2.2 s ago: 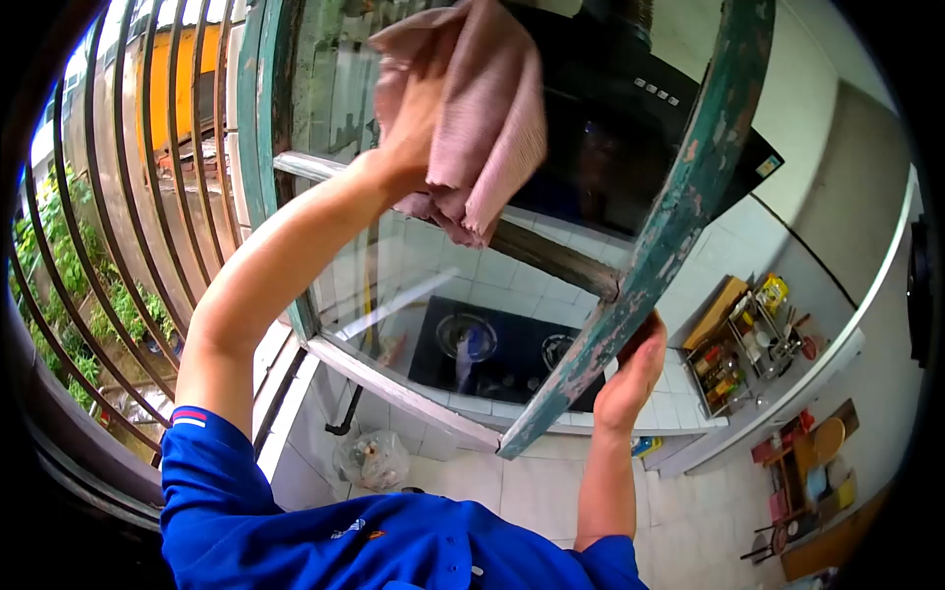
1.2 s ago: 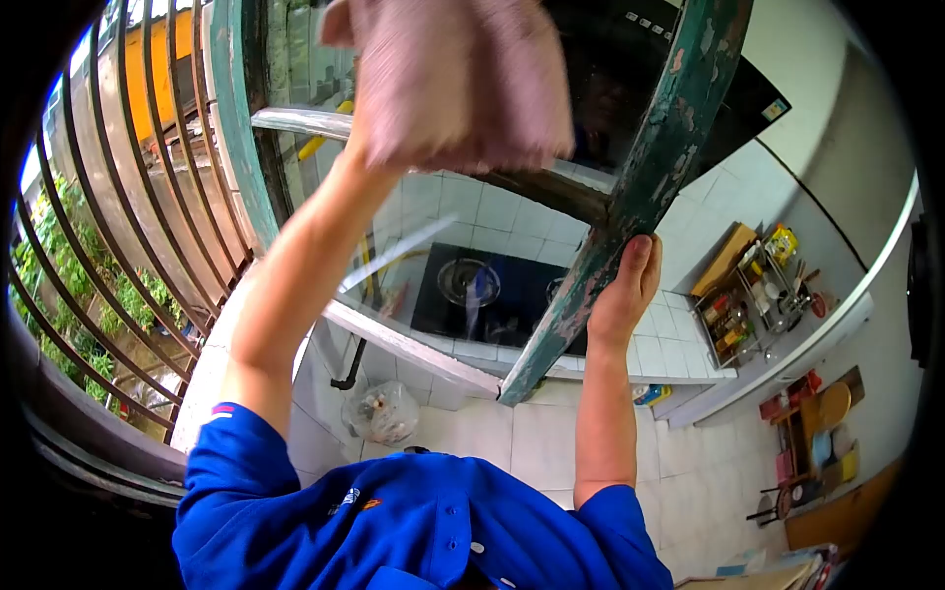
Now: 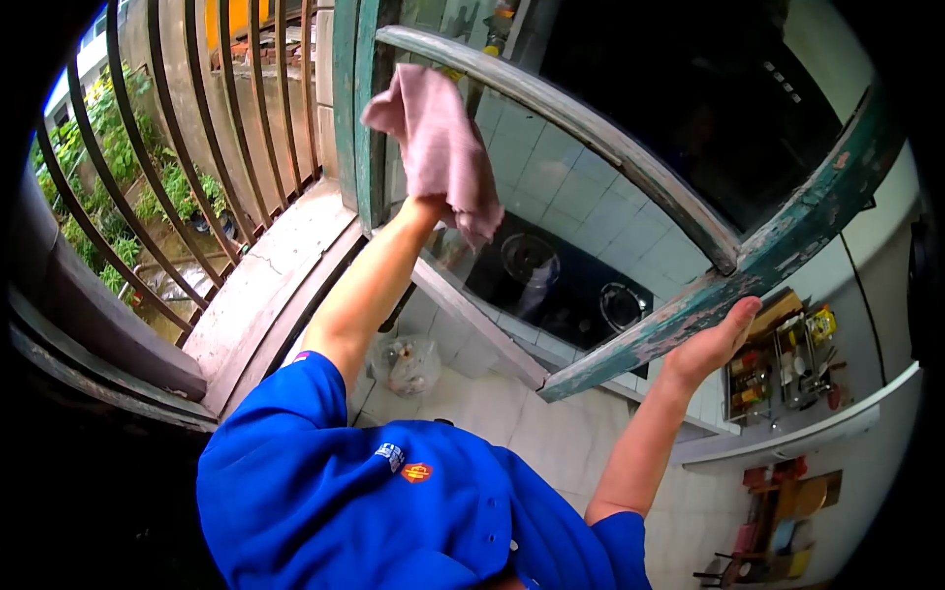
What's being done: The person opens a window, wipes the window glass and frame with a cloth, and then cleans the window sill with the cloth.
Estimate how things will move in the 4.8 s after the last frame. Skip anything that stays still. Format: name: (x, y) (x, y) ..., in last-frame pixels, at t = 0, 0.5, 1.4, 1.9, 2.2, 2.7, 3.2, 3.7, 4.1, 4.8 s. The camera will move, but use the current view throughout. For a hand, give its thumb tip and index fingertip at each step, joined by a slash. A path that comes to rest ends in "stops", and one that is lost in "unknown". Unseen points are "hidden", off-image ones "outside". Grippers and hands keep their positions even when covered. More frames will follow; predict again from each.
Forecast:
pink cleaning cloth: (440, 147) (439, 242) (494, 325) (514, 333) (463, 330) (341, 390) (296, 443) (261, 450) (252, 424) (322, 308)
green-framed glass window sash: (576, 184) (572, 192) (594, 235) (578, 225) (577, 219) (524, 230) stops
left hand: (467, 126)/(463, 118) (460, 233)/(453, 225) (530, 310)/(522, 304) (529, 320)/(516, 300) (487, 310)/(466, 281) (371, 400)/(359, 399) (323, 433)/(319, 418) (257, 484)/(247, 471) (276, 466)/(254, 432) (335, 361)/(329, 320)
right hand: (760, 302)/(744, 274) (762, 308)/(756, 280) (760, 311)/(750, 277) (755, 311)/(747, 279) (753, 310)/(751, 285) (456, 374)/(450, 354) (301, 429)/(295, 426) (266, 418)/(262, 421) (259, 431)/(254, 410) (331, 324)/(326, 304)

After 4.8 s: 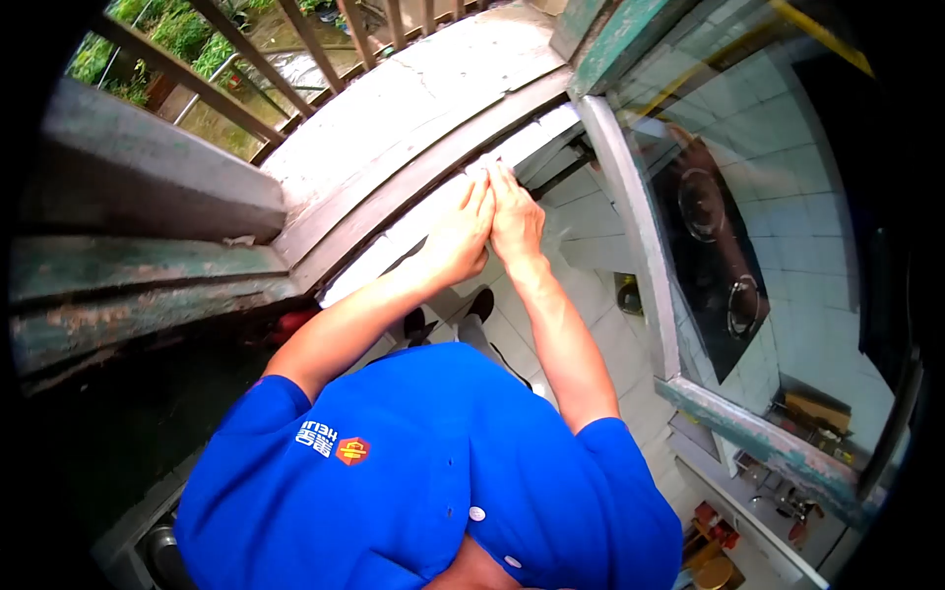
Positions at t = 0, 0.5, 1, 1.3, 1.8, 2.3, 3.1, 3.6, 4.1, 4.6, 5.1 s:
pink cleaning cloth: (484, 168) (531, 147) (571, 131) (561, 139) (458, 205) (550, 132) (439, 220) (356, 306) (360, 286) (419, 240) (391, 264)
left hand: (475, 240)/(490, 188) (547, 172)/(568, 126) (565, 157)/(580, 121) (535, 173)/(550, 135) (430, 260)/(452, 218) (539, 169)/(554, 137) (424, 269)/(437, 230) (338, 334)/(348, 311) (349, 323)/(356, 297) (403, 287)/(417, 253) (373, 296)/(373, 280)
right hand: (489, 193)/(491, 164) (572, 124)/(572, 107) (559, 181)/(574, 156) (553, 185)/(566, 166) (458, 232)/(463, 206) (553, 148)/(553, 133) (427, 255)/(445, 217) (354, 316)/(361, 294) (365, 312)/(364, 280) (432, 256)/(422, 227) (396, 262)/(413, 233)

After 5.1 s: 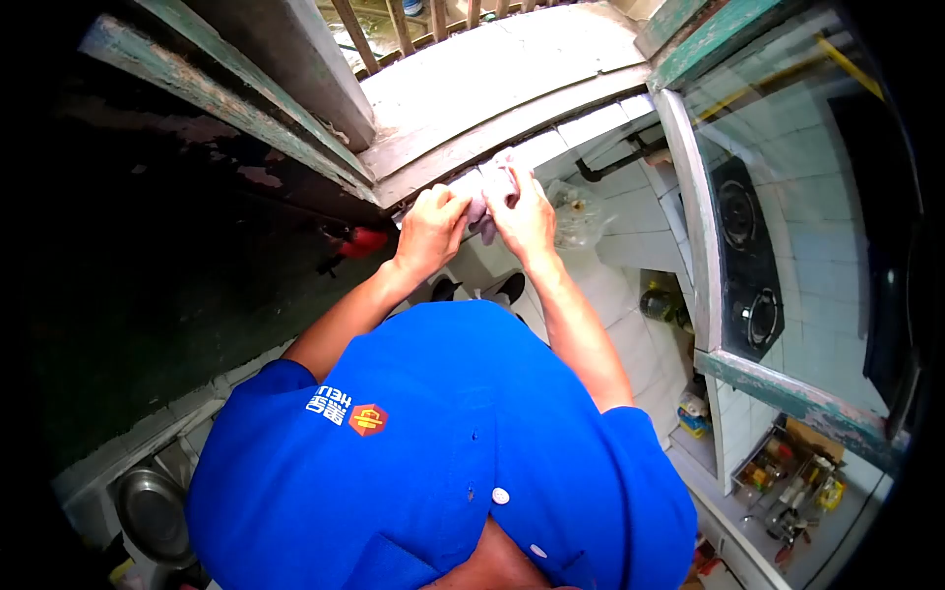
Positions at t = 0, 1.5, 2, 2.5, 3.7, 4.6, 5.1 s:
pink cleaning cloth: (487, 192) (484, 205) (519, 190) (501, 196) (479, 207) (513, 186) (500, 194)
left hand: (463, 220)/(469, 202) (449, 235)/(460, 209) (449, 235)/(459, 208) (449, 235)/(459, 210) (431, 232)/(451, 212) (453, 216)/(467, 194) (466, 207)/(471, 197)
right hand: (492, 191)/(510, 170) (492, 179)/(527, 171) (530, 161)/(556, 161) (507, 172)/(536, 166) (495, 189)/(519, 182) (525, 166)/(555, 161) (512, 167)/(540, 162)

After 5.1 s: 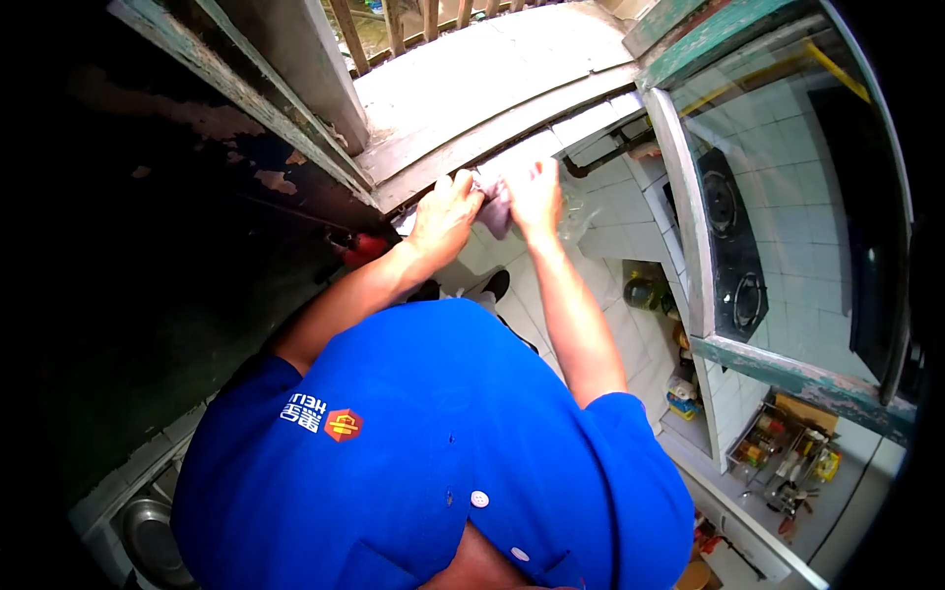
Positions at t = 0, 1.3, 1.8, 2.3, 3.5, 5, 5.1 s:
pink cleaning cloth: (499, 195) (479, 208) (477, 211) (474, 214) (481, 212) (472, 213) (469, 209)
left hand: (468, 209)/(473, 199) (445, 232)/(458, 214) (437, 229)/(454, 213) (438, 228)/(454, 215) (436, 239)/(452, 220) (441, 261)/(450, 244) (440, 261)/(449, 244)
right hand: (511, 168)/(537, 162) (494, 180)/(522, 171) (494, 187)/(519, 181) (486, 195)/(512, 187) (485, 186)/(515, 172) (491, 182)/(516, 170) (492, 180)/(516, 170)

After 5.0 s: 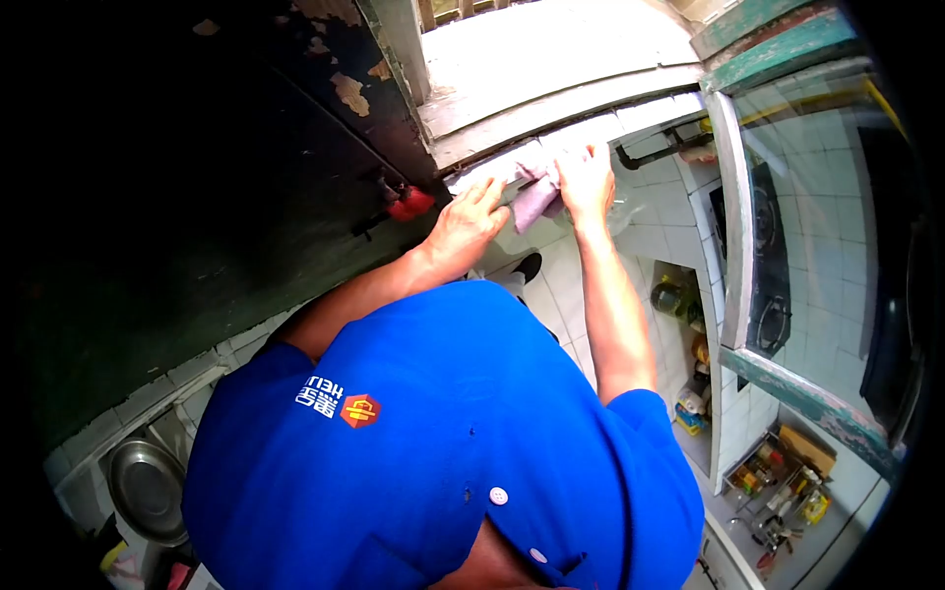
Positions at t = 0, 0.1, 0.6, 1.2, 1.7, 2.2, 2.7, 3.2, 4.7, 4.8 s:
pink cleaning cloth: (529, 183) (526, 178) (531, 181) (526, 178) (531, 177) (528, 175) (530, 174) (546, 220) (559, 219) (564, 220)
left hand: (492, 227)/(503, 211) (491, 227)/(503, 211) (495, 225)/(496, 216) (486, 223)/(503, 213) (485, 220)/(504, 213) (483, 220)/(499, 216) (487, 212)/(513, 198) (489, 203)/(520, 182) (518, 184)/(554, 163) (514, 187)/(552, 166)
right hand: (553, 154)/(578, 147) (554, 152)/(579, 147) (554, 155)/(578, 146) (559, 155)/(580, 150) (571, 151)/(586, 149) (563, 159)/(581, 152) (561, 161)/(578, 160) (572, 206)/(579, 207) (580, 208)/(590, 207) (586, 210)/(594, 210)

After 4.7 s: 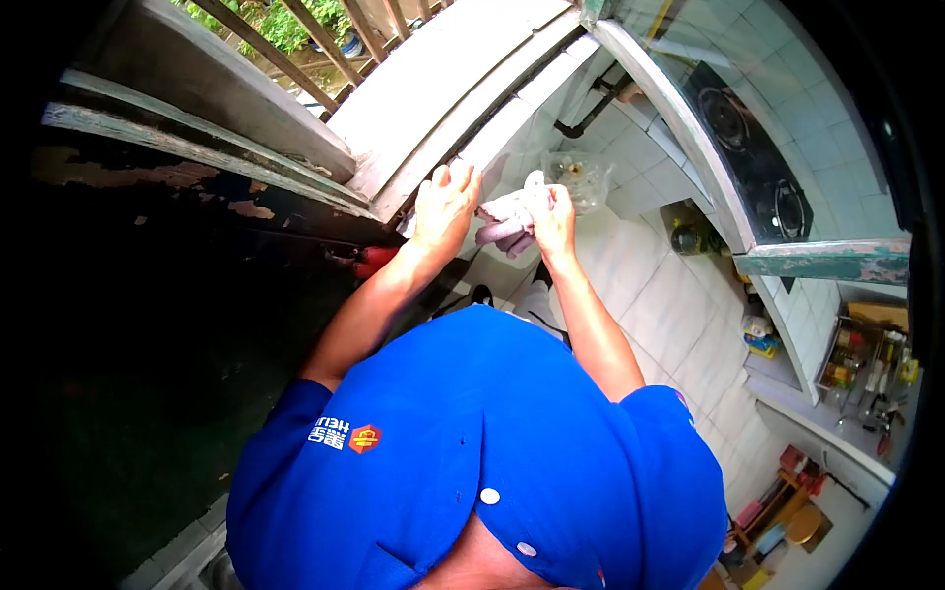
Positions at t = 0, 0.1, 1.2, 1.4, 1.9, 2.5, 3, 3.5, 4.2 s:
pink cleaning cloth: (512, 215) (517, 214) (507, 194) (508, 200) (513, 215) (484, 199) (483, 204) (479, 201) (472, 194)
left hand: (456, 204)/(477, 170) (454, 207)/(475, 173) (464, 200)/(478, 170) (457, 203)/(476, 171) (460, 195)/(471, 176) (444, 219)/(452, 197) (440, 227)/(451, 197) (436, 236)/(448, 203) (437, 239)/(444, 206)
right hand: (525, 196)/(536, 191) (530, 195)/(540, 191) (516, 174)/(527, 168) (520, 180)/(531, 175) (528, 195)/(538, 192) (493, 182)/(507, 173) (492, 186)/(506, 177) (487, 182)/(501, 174) (474, 165)/(496, 149)

